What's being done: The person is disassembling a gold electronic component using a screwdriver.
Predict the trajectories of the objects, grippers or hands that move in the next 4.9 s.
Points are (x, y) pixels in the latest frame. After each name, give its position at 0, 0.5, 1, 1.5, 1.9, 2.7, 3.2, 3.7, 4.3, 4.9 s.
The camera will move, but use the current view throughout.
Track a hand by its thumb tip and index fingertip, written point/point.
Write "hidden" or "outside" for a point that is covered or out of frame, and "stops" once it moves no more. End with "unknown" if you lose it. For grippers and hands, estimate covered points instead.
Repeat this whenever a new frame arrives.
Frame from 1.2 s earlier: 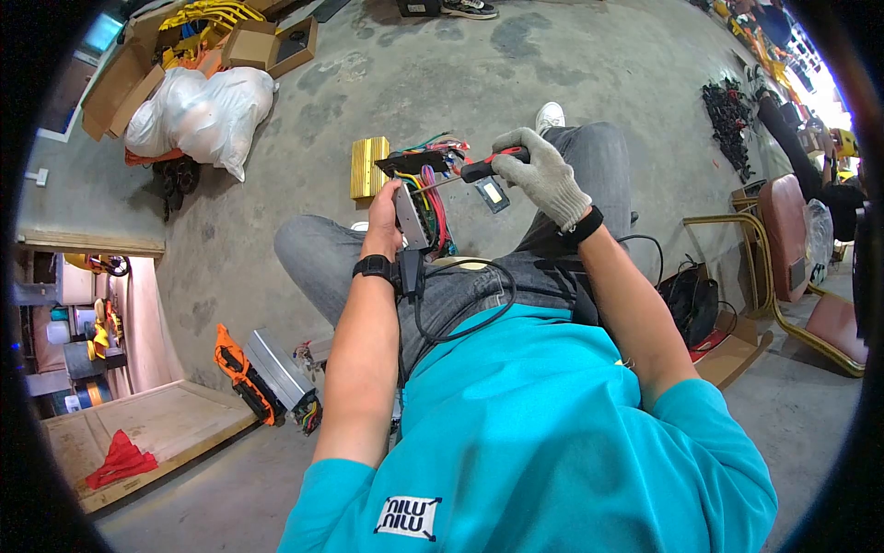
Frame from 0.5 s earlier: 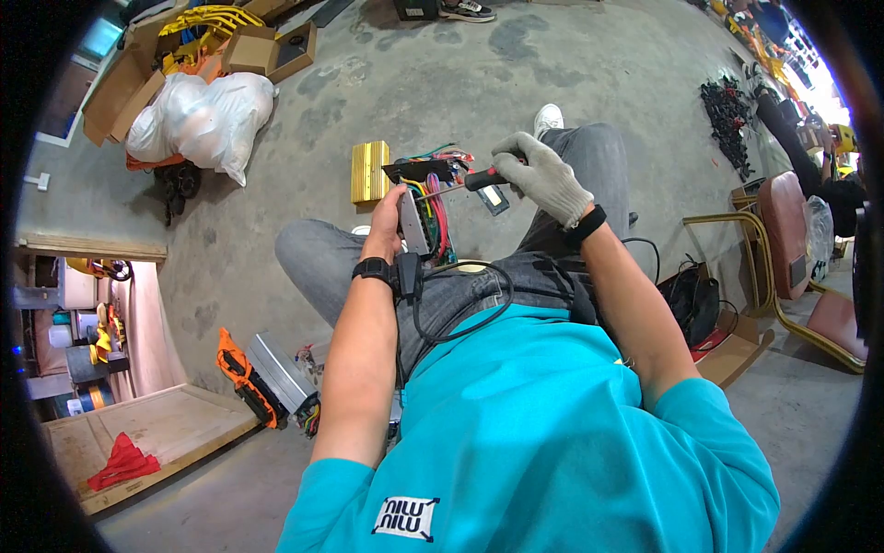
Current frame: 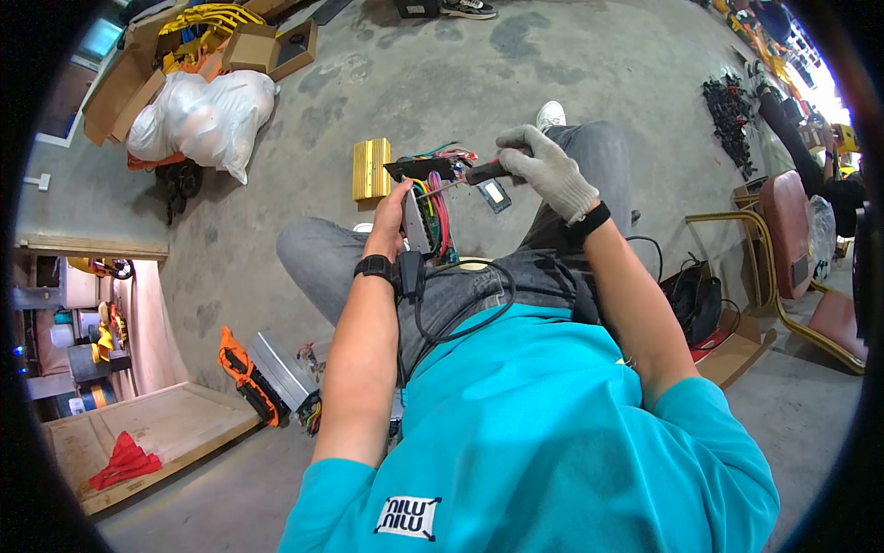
right hand: (500, 151)/(501, 149) (507, 151)/(502, 149) (509, 149)/(502, 151) (506, 156)/(504, 149) (506, 153)/(503, 150) (504, 167)/(506, 158) (504, 176)/(501, 161) (505, 161)/(508, 165) stops

